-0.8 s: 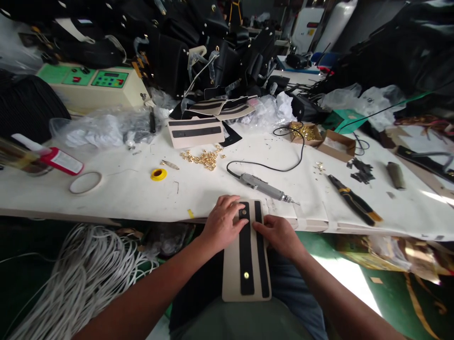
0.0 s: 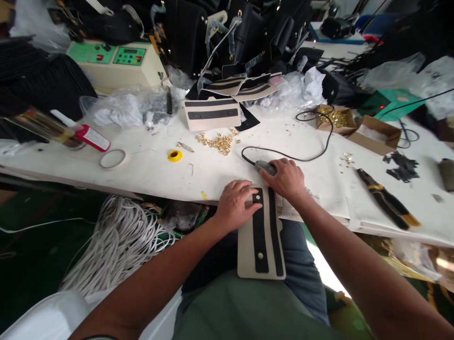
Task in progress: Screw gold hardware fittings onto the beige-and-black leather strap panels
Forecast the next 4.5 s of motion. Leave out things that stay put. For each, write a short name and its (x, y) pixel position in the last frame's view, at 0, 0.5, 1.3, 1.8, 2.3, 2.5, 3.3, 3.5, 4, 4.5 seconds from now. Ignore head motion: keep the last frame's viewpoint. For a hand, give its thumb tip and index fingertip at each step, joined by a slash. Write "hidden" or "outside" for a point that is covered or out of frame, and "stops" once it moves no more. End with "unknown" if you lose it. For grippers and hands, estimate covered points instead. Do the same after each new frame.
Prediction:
grey corded electric screwdriver: (275, 174) (283, 176) (298, 159) (295, 159) (293, 159) (293, 156) (286, 160) (283, 160) (280, 167) (283, 169)
right hand: (262, 170)/(269, 167) (276, 179)/(283, 170) (264, 167)/(273, 177) unknown

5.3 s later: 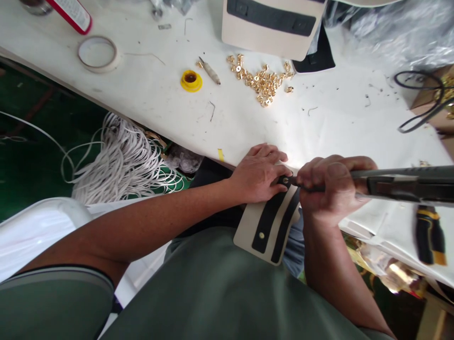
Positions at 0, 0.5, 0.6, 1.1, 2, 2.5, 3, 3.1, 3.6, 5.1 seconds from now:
beige-and-black leather panel with plastic-wrapped handle: (268, 217) (268, 217) (267, 213) (273, 216) (332, 228) (322, 200) (322, 189) (317, 191) (311, 188) (452, 257)
grey corded electric screwdriver: (401, 184) (451, 154) (442, 121) (344, 153) stops
left hand: (284, 187)/(289, 177) (283, 189)/(288, 176) (282, 188)/(289, 174) (275, 188)/(297, 168) (341, 253)/(318, 241) (326, 240)/(307, 243) (316, 235)/(305, 236) (311, 231)/(303, 226) (297, 217)/(297, 201) outside
right hand: (326, 164)/(339, 177) (387, 151)/(351, 161) (386, 135)/(355, 142) (314, 177)/(322, 159) (340, 283)/(352, 267) (322, 248)/(320, 247) (339, 246)/(322, 266) (343, 246)/(312, 259) (348, 251)/(297, 254) outside/(417, 256)

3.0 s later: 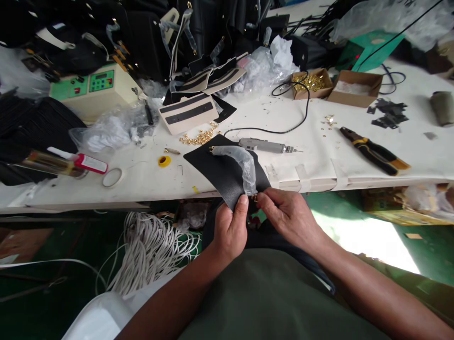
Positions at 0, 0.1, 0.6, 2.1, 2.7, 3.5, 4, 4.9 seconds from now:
beige-and-black leather panel with plastic-wrapped handle: (231, 172) (230, 175) (226, 175) (324, 162) (301, 168) (289, 192) (296, 191) hidden
left hand: (244, 197)/(253, 205) (242, 197)/(250, 199) (233, 194)/(240, 187) (322, 136)/(321, 139) (298, 165)/(303, 158) (291, 174)/(300, 172) (294, 172)/(299, 170) (254, 165)/(253, 177)
right hand: (257, 195)/(268, 216) (256, 194)/(259, 215) (253, 193)/(248, 218) (350, 174)/(330, 174) (308, 159)/(311, 160) (300, 173)/(290, 177) (310, 158)/(308, 154) outside/(451, 86)

